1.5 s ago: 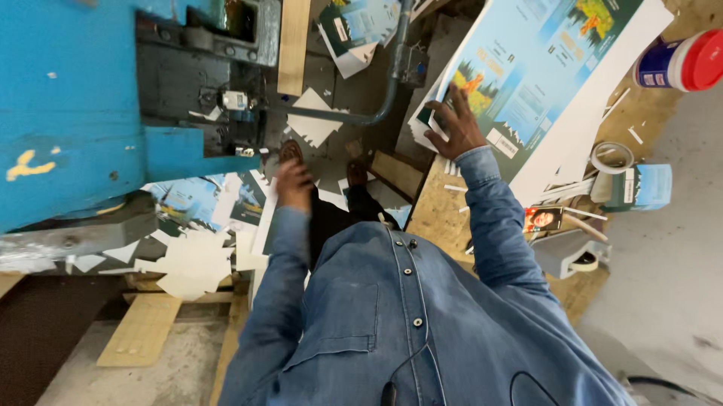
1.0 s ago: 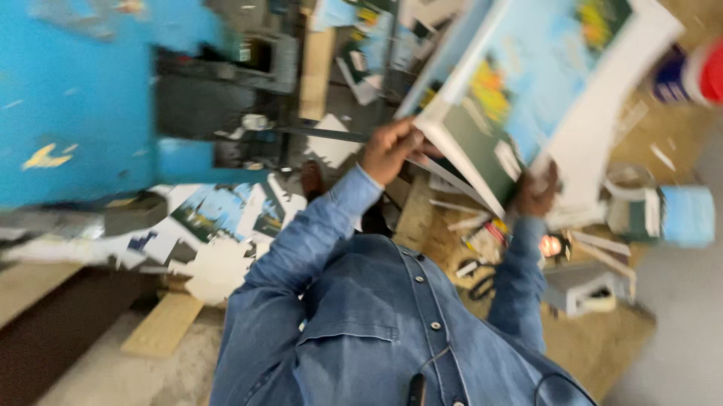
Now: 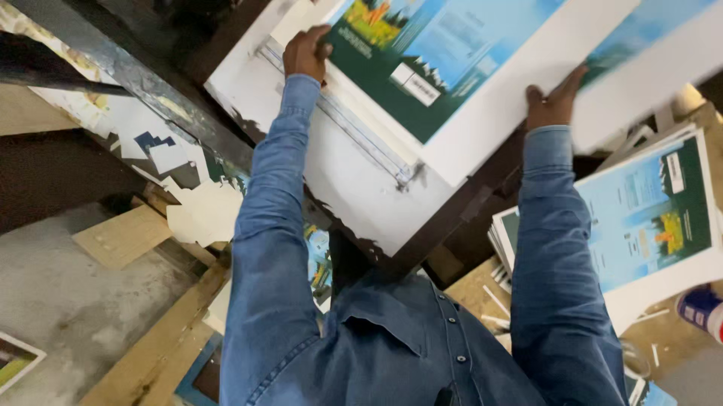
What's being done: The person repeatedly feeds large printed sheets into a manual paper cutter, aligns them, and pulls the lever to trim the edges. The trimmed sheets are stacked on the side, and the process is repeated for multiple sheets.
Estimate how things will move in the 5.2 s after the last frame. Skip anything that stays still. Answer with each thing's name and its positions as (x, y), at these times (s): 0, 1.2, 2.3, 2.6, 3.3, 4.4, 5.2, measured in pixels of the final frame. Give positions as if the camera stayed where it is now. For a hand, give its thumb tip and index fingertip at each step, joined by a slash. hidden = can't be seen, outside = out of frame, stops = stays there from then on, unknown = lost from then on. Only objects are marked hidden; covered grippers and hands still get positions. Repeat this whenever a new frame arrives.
printed blue-green sheet: (480, 34) hidden outside hidden hidden hidden hidden
printed blue-green sheet: (621, 226) (621, 226) (455, 16) outside hidden hidden hidden
printed blue-green sheet: hidden hidden (630, 233) (630, 233) (630, 233) (471, 44) hidden
left hand: (335, 29)/(334, 7) (508, 206)/(513, 200) (309, 35)/(316, 10) outside (476, 226)/(478, 226) (327, 34)/(335, 10) (257, 179)/(252, 176)
right hand: (530, 85)/(589, 57) (487, 228)/(511, 199) (494, 105)/(530, 78) (546, 136)/(560, 108) (505, 238)/(530, 212) (514, 125)/(556, 100) (489, 245)/(510, 219)

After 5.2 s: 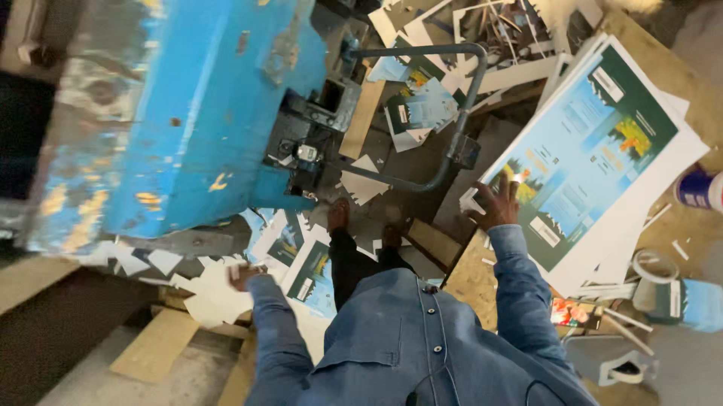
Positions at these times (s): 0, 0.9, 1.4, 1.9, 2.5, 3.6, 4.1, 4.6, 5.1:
printed blue-green sheet: (578, 161) (579, 149) (341, 50) (263, 49) hidden hidden hidden hidden hidden
printed blue-green sheet: hidden (583, 160) (583, 160) (583, 160) (583, 160) (380, 63) (290, 66) hidden hidden
left hand: (234, 250)/(230, 249) (409, 236)/(417, 205) (220, 107)/(207, 79) (133, 178)/(115, 164) (399, 199)/(400, 192) (227, 110)/(211, 84) (175, 110)/(167, 100) (276, 227)/(269, 225) (471, 186)/(472, 186)
right hand: (468, 215)/(476, 184) (535, 233)/(550, 210) (426, 104)/(450, 60) (472, 140)/(476, 117) (471, 202)/(483, 174) (466, 116)/(494, 79) (433, 120)/(434, 94) (464, 218)/(469, 181) (463, 206)/(465, 174)

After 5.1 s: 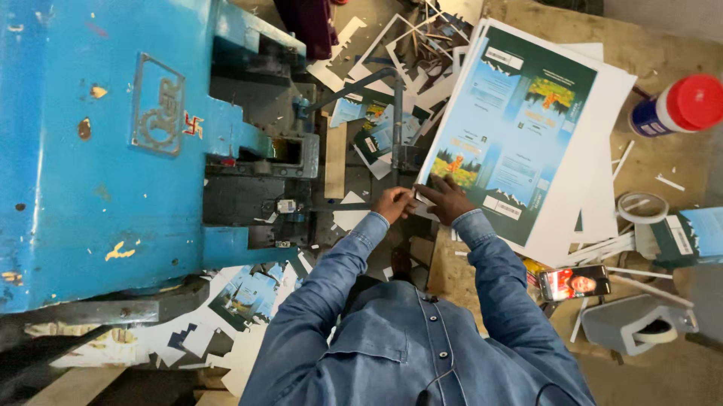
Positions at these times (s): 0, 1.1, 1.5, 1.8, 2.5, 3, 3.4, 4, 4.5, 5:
printed blue-green sheet: (514, 135) (224, 122) (114, 177) (114, 177) (114, 177) (114, 177) hidden hidden hidden hidden
printed blue-green sheet: hidden (490, 129) (490, 129) (490, 129) (512, 137) (298, 108) (244, 128) hidden hidden hidden
printed blue-green sheet: hidden hidden hidden hidden hidden (499, 127) (499, 127) (499, 127) (498, 130) (429, 123)
left hand: (419, 188)/(423, 187) (179, 196)/(174, 182) (91, 304)/(75, 307) (211, 319)/(211, 319) (437, 209)/(440, 197) (172, 209)/(153, 187) (179, 206)/(171, 187) (208, 324)/(208, 318) (442, 182)/(445, 181) (328, 238)/(317, 208)
right hand: (424, 209)/(412, 178) (314, 117)/(320, 87) (406, 168)/(401, 140) (434, 215)/(427, 187) (523, 207)/(542, 193) (400, 136)/(411, 96) (325, 141)/(322, 115) (435, 214)/(431, 178) (440, 197)/(447, 163) (493, 202)/(504, 170)

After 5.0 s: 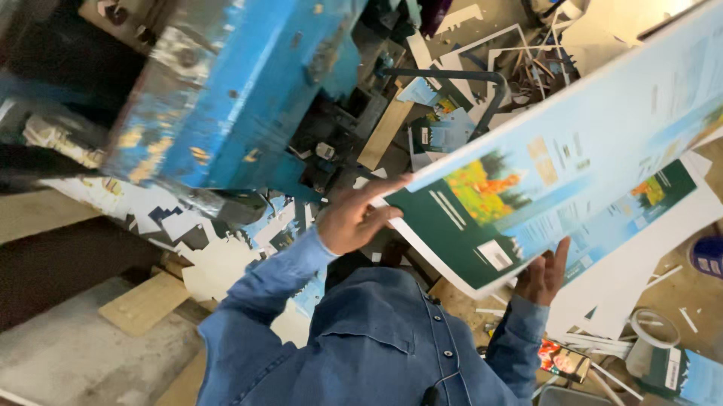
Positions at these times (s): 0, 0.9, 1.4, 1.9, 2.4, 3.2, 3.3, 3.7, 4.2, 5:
printed blue-green sheet: (576, 164) (183, 42) (183, 42) (183, 42) (183, 42) hidden hidden hidden hidden hidden
printed blue-green sheet: (627, 220) (627, 220) (627, 220) (596, 191) (467, 97) (172, 25) (172, 25) hidden hidden hidden
printed blue-green sheet: hidden hidden hidden hidden (587, 188) (587, 188) (587, 188) (587, 188) (586, 185) (387, 45)
left hand: (395, 211)/(405, 180) (210, 97)/(194, 70) (308, 200)/(307, 196) (518, 212)/(520, 197) (307, 162)/(302, 124) (182, 89)/(178, 80) (135, 135)/(130, 126) (302, 204)/(301, 200) (508, 210)/(511, 203) (261, 78)/(241, 44)
right hand: (540, 257)/(564, 234) (468, 124)/(470, 100) (473, 231)/(490, 199) (534, 243)/(564, 230) (527, 204)/(562, 178) (453, 132)/(454, 114) (471, 168)/(478, 144) (470, 235)/(483, 203) (529, 248)/(552, 234) (457, 103)/(483, 71)

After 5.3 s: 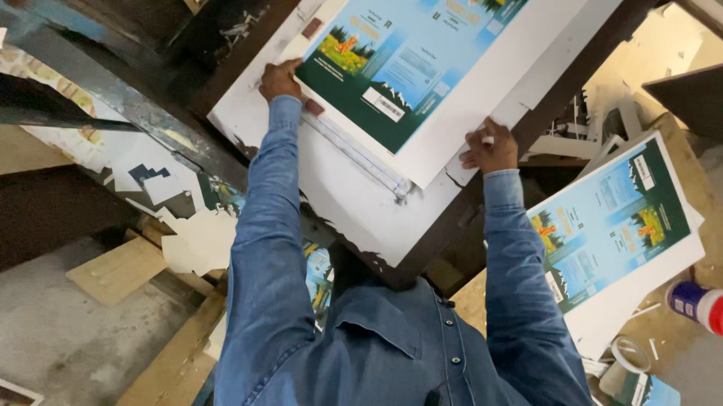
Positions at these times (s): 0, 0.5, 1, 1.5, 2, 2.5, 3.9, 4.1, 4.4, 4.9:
printed blue-green sheet: (424, 56) outside hidden hidden hidden hidden hidden hidden hidden hidden
printed blue-green sheet: (599, 226) (599, 226) (611, 235) (648, 222) (458, 60) (389, 32) (389, 32) (389, 32) (389, 32) hidden
printed blue-green sheet: hidden hidden hidden (603, 233) (603, 233) (603, 233) (613, 183) (542, 87) (440, 59) outside
left hand: (291, 69)/(301, 48) (166, 203)/(167, 200) (509, 231)/(508, 231) (466, 242)/(480, 226) (325, 62)/(329, 28) (214, 60)/(211, 36) (452, 220)/(476, 195) (352, 103)/(366, 67) (313, 59)/(319, 37) (170, 96)/(165, 86)
right hand: (474, 132)/(487, 112) (482, 242)/(504, 213) (492, 241)/(511, 217) (550, 295)/(569, 279) (491, 133)/(530, 104) (512, 178)/(519, 165) (545, 271)/(569, 257) (546, 192)/(586, 174) (477, 136)/(511, 111) (509, 196)/(525, 177)

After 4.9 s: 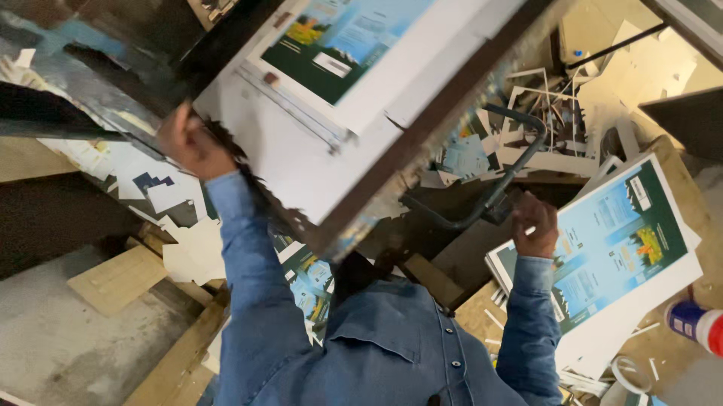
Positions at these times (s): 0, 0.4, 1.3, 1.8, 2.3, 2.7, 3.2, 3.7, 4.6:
printed blue-green sheet: (596, 242) (596, 242) (604, 229) (451, 81) (373, 43) hidden hidden hidden hidden
printed blue-green sheet: hidden hidden (602, 254) (602, 254) (602, 254) (602, 254) (605, 257) (570, 179) (360, 43)
left hand: (186, 117)/(181, 107) (359, 206)/(358, 202) (460, 241)/(475, 214) (326, 82)/(330, 57) (208, 117)/(203, 100) (321, 206)/(327, 199) (535, 268)/(527, 259) (402, 192)/(425, 159) (193, 119)/(187, 107)
right hand: (509, 215)/(525, 196) (486, 264)/(500, 239) (562, 302)/(575, 277) (494, 148)/(525, 125) (520, 209)/(533, 191) (484, 275)/(501, 245) (527, 293)/(558, 284) (545, 269)/(579, 256) (512, 213)/(529, 197)

